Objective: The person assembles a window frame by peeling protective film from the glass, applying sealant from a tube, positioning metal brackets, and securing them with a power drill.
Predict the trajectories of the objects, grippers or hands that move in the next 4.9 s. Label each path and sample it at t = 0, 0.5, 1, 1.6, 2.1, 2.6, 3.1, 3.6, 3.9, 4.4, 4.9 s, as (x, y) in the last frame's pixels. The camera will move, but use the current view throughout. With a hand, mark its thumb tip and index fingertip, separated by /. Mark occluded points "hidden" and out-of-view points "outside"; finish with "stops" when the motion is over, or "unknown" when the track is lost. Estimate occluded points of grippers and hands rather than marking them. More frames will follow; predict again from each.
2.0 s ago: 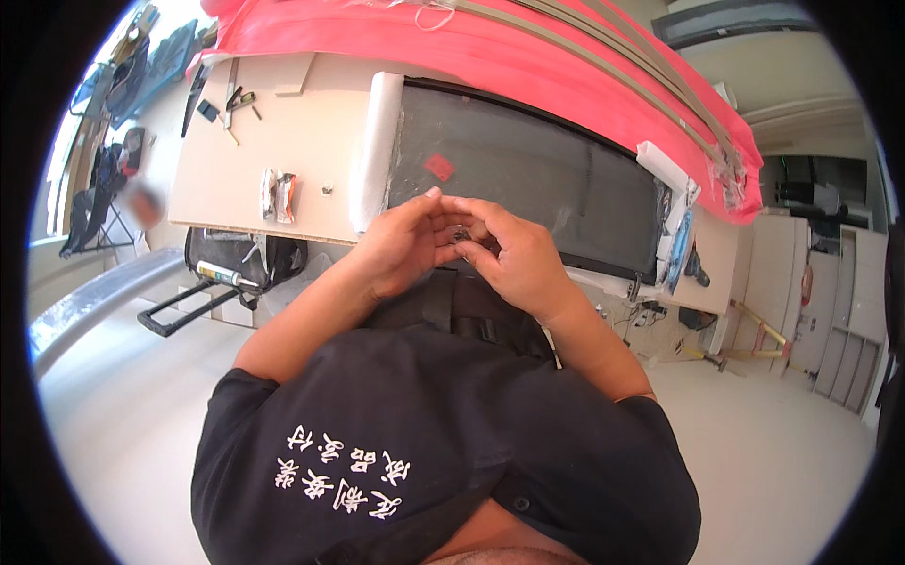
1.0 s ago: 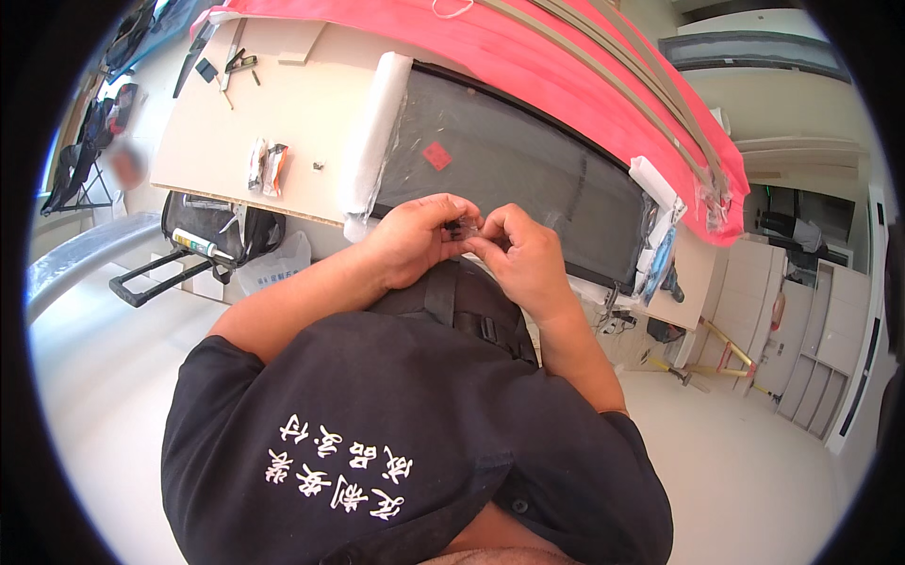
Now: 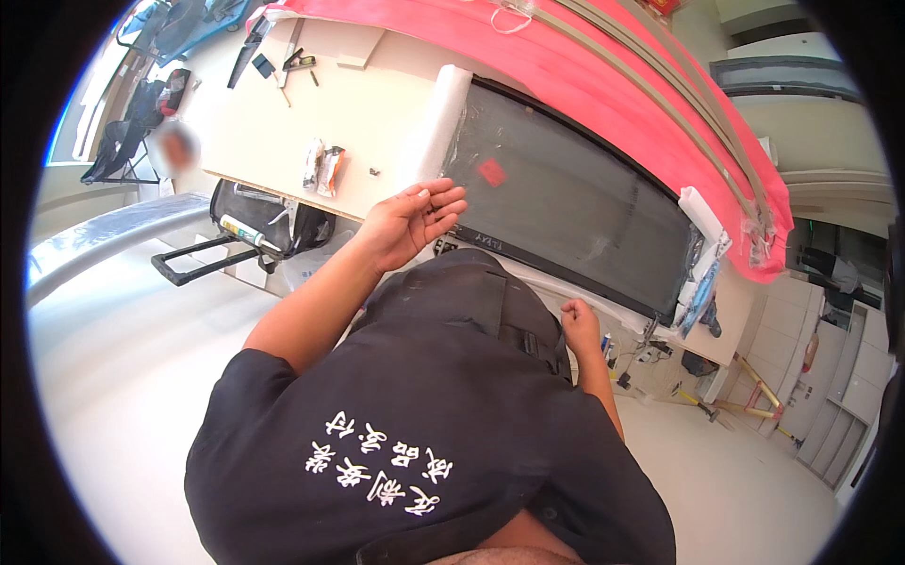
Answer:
blue cordless drill: (710, 319) (710, 319) (710, 319) (710, 319) (710, 319) (710, 319) (710, 319) (710, 319) (705, 313) (724, 337) (703, 361)
small black screws: (427, 208) (355, 172) (359, 168) (357, 169) hidden hidden hidden hidden hidden hidden hidden
left hand: (426, 192)/(448, 184) (354, 162)/(359, 154) (350, 159)/(358, 147) (349, 155)/(349, 156) (357, 162)/(350, 161) (325, 144)/(328, 146) (442, 162)/(443, 163) (542, 267)/(540, 275) (539, 305)/(536, 308) (614, 301)/(608, 299) (667, 305)/(666, 310)
right hand: (565, 314)/(565, 310) (572, 364)/(571, 365) (582, 353)/(581, 350) (579, 360)/(578, 357) (575, 373)/(573, 369) (566, 380)/(564, 378) (601, 373)/(601, 372) (700, 333)/(708, 327) (700, 325)/(708, 307) (701, 340)/(709, 332) (678, 372)/(682, 358)

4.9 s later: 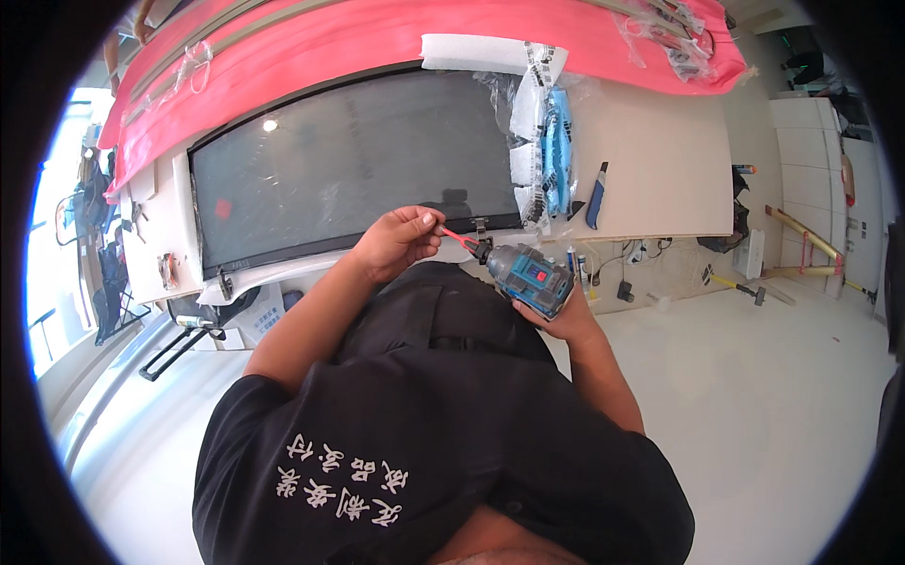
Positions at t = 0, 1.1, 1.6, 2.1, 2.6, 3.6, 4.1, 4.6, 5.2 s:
blue cordless drill: (530, 278) (535, 255) (513, 243) (506, 234) (510, 234) (513, 269) (535, 252) (521, 250) (497, 245)
left hand: (430, 213)/(440, 220) (465, 231)/(484, 217) (468, 232)/(488, 216) (471, 231)/(489, 216) (472, 226)/(487, 210) (450, 237)/(453, 240) (467, 251)/(465, 216) (480, 253)/(474, 216) (480, 251)/(473, 216)
right hand: (514, 307)/(521, 279) (535, 284)/(544, 270) (529, 268)/(536, 246) (529, 258)/(537, 243) (533, 259)/(539, 242) (519, 302)/(524, 267) (538, 277)/(544, 260) (528, 279)/(538, 263) (515, 270)/(523, 249)

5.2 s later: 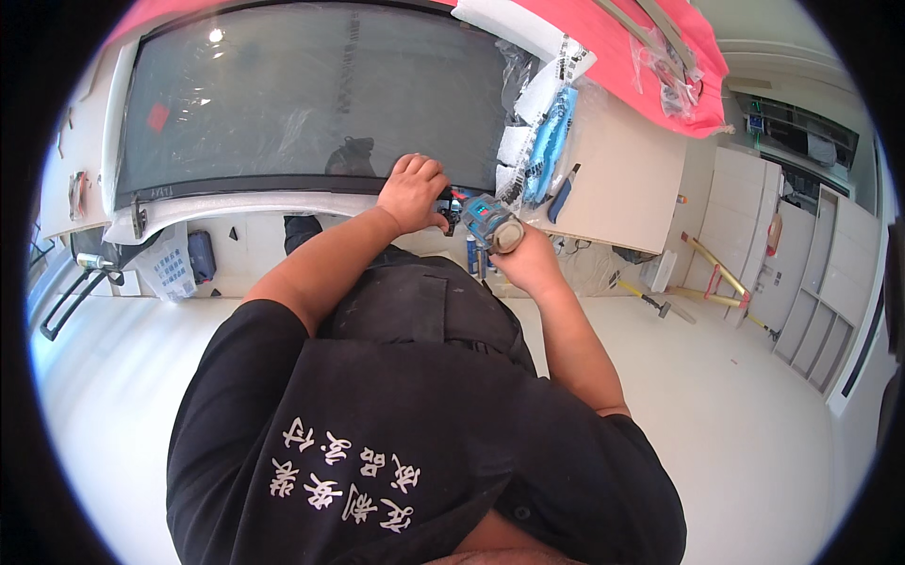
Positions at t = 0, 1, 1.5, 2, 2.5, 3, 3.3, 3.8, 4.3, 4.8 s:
blue cordless drill: (491, 225) (497, 228) (453, 241) (322, 220) (289, 269) (298, 267) (471, 248) (596, 209) (591, 185) (591, 197)
small clear plastic screw bag: hidden hidden hidden (88, 185) (106, 174) hidden hidden hidden hidden (187, 204)
left hand: (444, 222)/(446, 184) (440, 217)/(444, 183) (268, 244)/(268, 230) (115, 219)/(115, 214) (117, 173)/(112, 167) (117, 172)/(116, 171) (98, 163)/(99, 158) (210, 202)/(219, 204) (204, 215)/(216, 216) (187, 166)/(195, 173)
right hand: (489, 251)/(497, 230) (500, 254)/(508, 232) (450, 270)/(458, 249) (319, 254)/(332, 223) (299, 301)/(305, 265) (291, 302)/(305, 264) (437, 248)/(465, 226) (576, 213)/(594, 214) (573, 192)/(593, 194) (459, 142)/(459, 129)

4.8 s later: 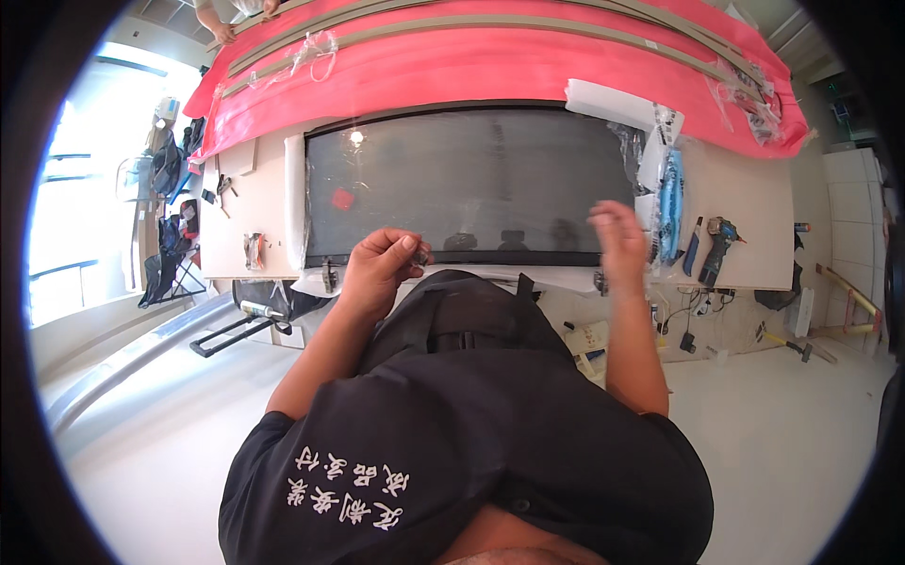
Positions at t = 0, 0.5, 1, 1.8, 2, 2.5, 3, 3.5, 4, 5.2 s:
small clear plastic screw bag: (421, 258) (305, 280) (275, 295) (252, 304) (261, 303) (278, 293) (271, 292) (277, 284) (279, 275) (371, 291)
small black screws: hidden hidden hidden hidden hidden hidden hidden (327, 278) (325, 272) (294, 248)
left hand: (411, 235)/(415, 241) (314, 254)/(325, 261) (300, 279)/(301, 282) (269, 302)/(275, 301) (282, 294)/(284, 280) (290, 273)/(306, 274) (289, 268)/(293, 273) (296, 264)/(296, 267) (289, 251)/(297, 257) (277, 242)/(283, 233)
right hand: (603, 216)/(601, 205) (334, 276)/(343, 279) (298, 295)/(305, 288) (281, 295)/(288, 285) (285, 286)/(291, 278) (289, 272)/(300, 256) (279, 274)/(296, 262) (300, 285)/(311, 286) (308, 281)/(319, 285) (400, 289)/(408, 285)

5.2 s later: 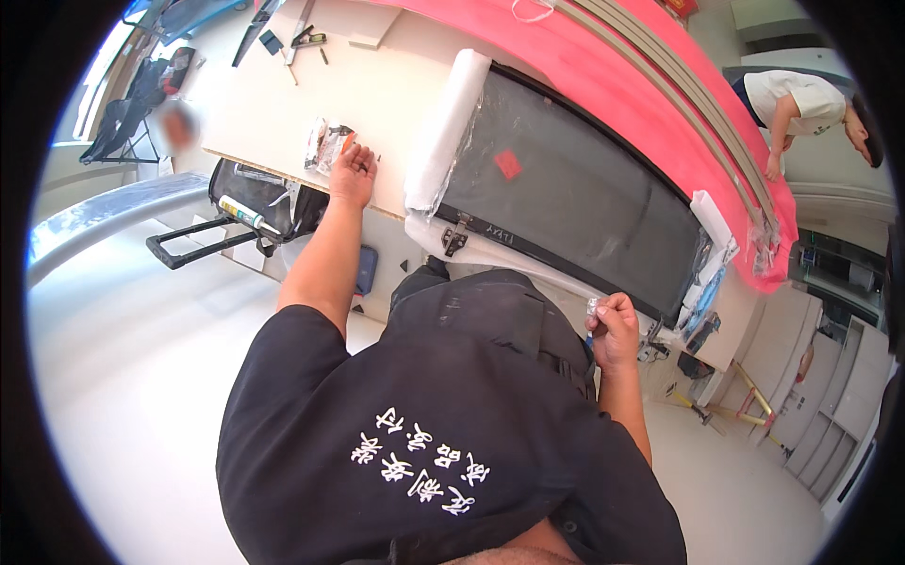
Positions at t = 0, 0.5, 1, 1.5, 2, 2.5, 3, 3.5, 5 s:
small clear plastic screw bag: (594, 305) (593, 317) (591, 317) (593, 327) (593, 323) (592, 318) hidden hidden hidden
left hand: (351, 151)/(360, 142) (340, 141)/(356, 128) (343, 136)/(346, 131) (368, 157)/(374, 149) (371, 156)/(369, 155) (327, 132)/(333, 130) (341, 144)/(341, 133) (443, 135)/(449, 126) (549, 280)/(550, 280)
right hand: (601, 307)/(610, 308) (603, 318)/(610, 315) (601, 316)/(606, 311) (602, 325)/(607, 319) (602, 322)/(606, 315) (600, 317)/(604, 312) (575, 374)/(574, 375) (564, 391)/(561, 391) (692, 339)/(699, 327)

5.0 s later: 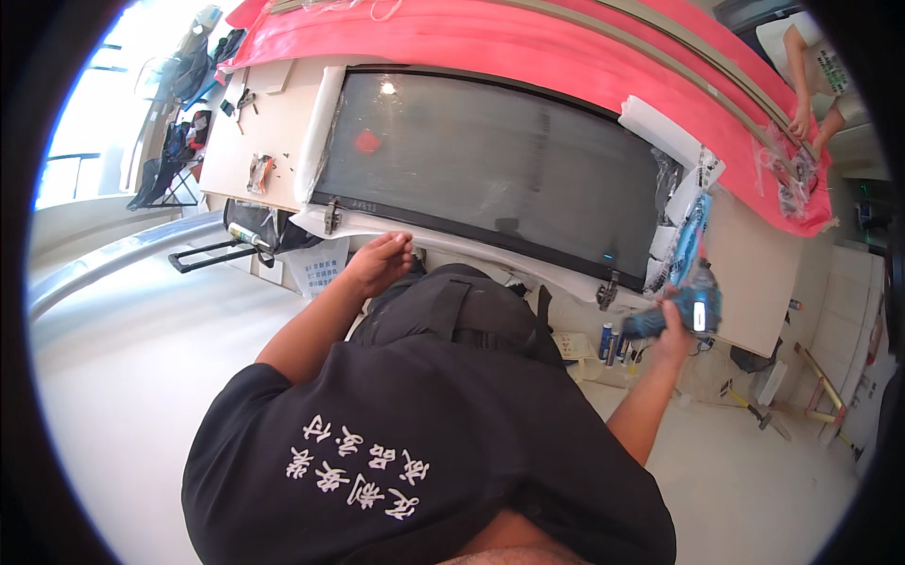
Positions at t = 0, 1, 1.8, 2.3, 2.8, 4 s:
blue cordless drill: (689, 309) (382, 246) (377, 208) (372, 203) stops
left hand: (401, 235)/(408, 237) (338, 204)/(343, 208) (345, 209)/(363, 197) stops
right hand: (667, 305)/(682, 287) (360, 270)/(371, 243) (364, 231)/(376, 217) (358, 223)/(370, 211) stops

